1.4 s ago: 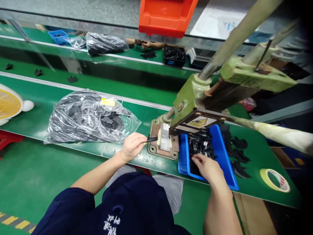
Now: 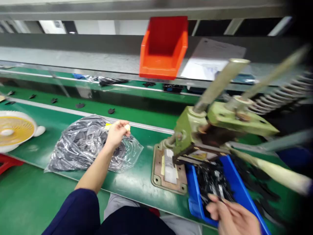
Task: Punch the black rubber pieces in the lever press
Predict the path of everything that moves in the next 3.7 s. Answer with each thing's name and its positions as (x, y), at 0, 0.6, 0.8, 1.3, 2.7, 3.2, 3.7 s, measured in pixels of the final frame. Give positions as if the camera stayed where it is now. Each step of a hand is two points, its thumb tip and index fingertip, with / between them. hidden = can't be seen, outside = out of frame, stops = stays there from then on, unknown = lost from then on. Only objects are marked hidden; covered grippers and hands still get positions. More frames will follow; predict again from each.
small narrow black strip: (215, 198) (178, 196) (175, 196) (174, 193) (166, 162) hidden hidden
tape-wrapped press lever: (276, 172) (276, 172) (276, 172) (276, 172) (241, 205) (236, 194) (237, 195)
left hand: (132, 126)/(130, 124) (170, 196)/(177, 199) (168, 196)/(174, 199) (167, 193)/(170, 194) (163, 165)/(170, 166) (124, 153)/(122, 148) (119, 147)/(120, 143)
right hand: (215, 199)/(221, 201) (178, 204)/(179, 197) (177, 202)/(176, 196) (176, 197)/(174, 194) outside outside outside

